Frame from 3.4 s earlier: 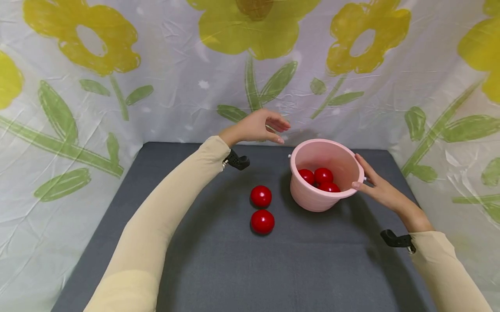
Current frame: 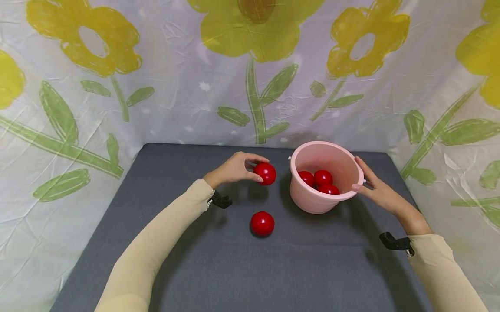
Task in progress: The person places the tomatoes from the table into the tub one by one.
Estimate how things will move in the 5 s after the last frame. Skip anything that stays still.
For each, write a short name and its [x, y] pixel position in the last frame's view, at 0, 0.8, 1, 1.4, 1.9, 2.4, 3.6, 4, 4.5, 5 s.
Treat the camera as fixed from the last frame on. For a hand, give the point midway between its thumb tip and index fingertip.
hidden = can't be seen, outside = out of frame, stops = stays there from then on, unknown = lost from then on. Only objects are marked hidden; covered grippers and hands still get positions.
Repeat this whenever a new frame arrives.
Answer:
red tomato: [265, 174] [277, 153] [286, 145] [301, 141] [317, 141] [324, 148] [329, 161] [319, 178] stops
left hand: [261, 171] [275, 149] [284, 142] [300, 137] [316, 137] [323, 144] [330, 158] [330, 161] [327, 157] [309, 149]

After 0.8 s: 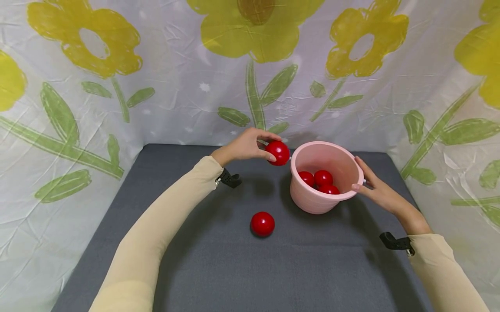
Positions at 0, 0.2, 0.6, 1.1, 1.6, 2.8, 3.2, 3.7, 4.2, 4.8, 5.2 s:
red tomato: [277, 153] [286, 146] [301, 142] [317, 141] [324, 148] [329, 161] [319, 178] stops
left hand: [275, 150] [284, 143] [300, 137] [315, 137] [323, 144] [330, 158] [330, 161] [327, 157] [309, 149] [279, 184] [269, 212]

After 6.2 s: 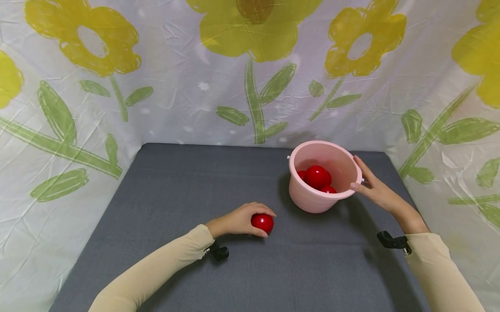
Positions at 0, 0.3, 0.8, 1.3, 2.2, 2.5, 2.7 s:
red tomato: [262, 224] [262, 223] [262, 207] [264, 170] [293, 138] [305, 131] [311, 131]
left hand: [267, 225] [267, 224] [267, 208] [271, 173] [299, 139] [311, 130] [319, 129]

